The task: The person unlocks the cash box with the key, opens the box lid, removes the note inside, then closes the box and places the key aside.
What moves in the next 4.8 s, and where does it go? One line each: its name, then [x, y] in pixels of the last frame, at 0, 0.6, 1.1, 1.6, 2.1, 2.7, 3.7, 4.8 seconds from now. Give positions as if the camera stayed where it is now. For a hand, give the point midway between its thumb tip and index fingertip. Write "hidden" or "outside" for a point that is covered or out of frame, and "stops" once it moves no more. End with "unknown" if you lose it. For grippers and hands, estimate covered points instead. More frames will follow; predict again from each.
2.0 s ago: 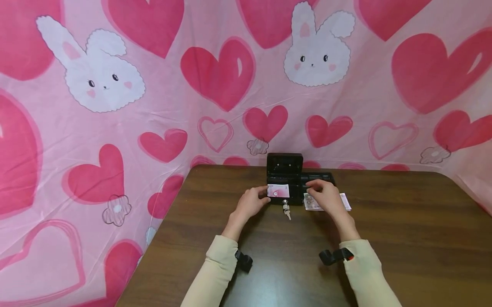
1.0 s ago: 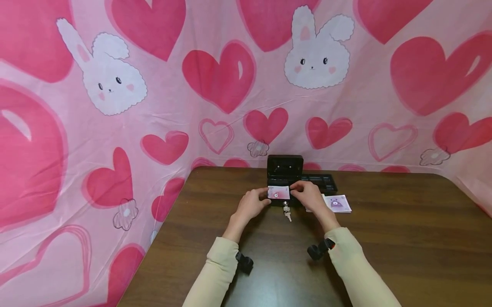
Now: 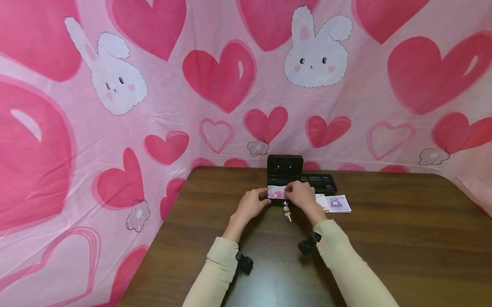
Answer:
pink folded banknote: [278, 193] [276, 190] [283, 184] [295, 183] [301, 187] [310, 190] [325, 198] [330, 212]
right hand: [286, 193] [284, 191] [291, 184] [304, 182] [310, 184] [317, 187] [326, 192] [332, 210]

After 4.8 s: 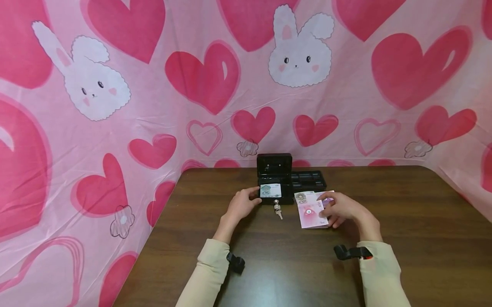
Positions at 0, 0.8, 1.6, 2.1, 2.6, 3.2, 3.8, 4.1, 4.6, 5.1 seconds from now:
right hand: [319, 210] [320, 201] [299, 191] [288, 189] [282, 189] [280, 192] [276, 191] [276, 191] [281, 186] [287, 184]

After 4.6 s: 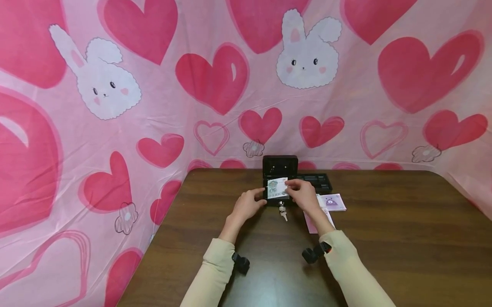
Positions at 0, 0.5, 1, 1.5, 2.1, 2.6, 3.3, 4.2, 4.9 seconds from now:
green folded banknote: [278, 188] [282, 185] [289, 185] [297, 184] [305, 187] [314, 190] [335, 202] [344, 216] [343, 218]
right hand: [286, 187] [292, 185] [299, 185] [307, 182] [317, 182] [326, 186] [345, 196] [356, 211] [348, 199]

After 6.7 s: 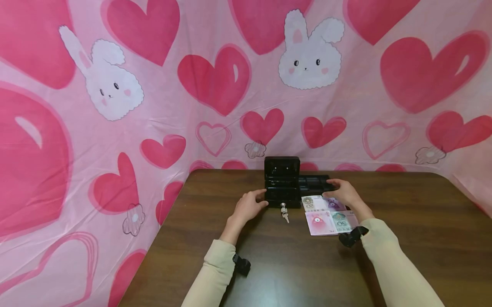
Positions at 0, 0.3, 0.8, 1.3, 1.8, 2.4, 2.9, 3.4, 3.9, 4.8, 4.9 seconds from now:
black coin tray: [316, 185] [316, 185] [317, 183] [318, 182] [317, 186] [299, 187] [286, 188] [283, 188] stops
right hand: [327, 189] [329, 189] [331, 188] [333, 188] [333, 193] [314, 195] [300, 195] [297, 194] [296, 196] [300, 173] [300, 169]

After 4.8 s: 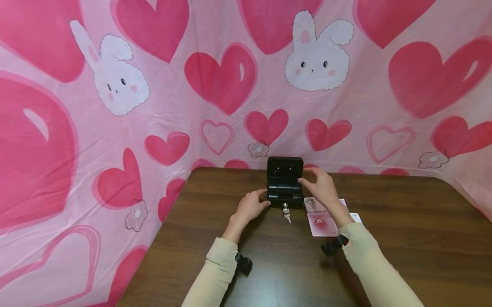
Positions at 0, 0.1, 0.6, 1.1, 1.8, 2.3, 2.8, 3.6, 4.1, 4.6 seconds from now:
right hand: [303, 175] [303, 171] [300, 164] [298, 163] [303, 178] [304, 192] [302, 195] [287, 206] stops

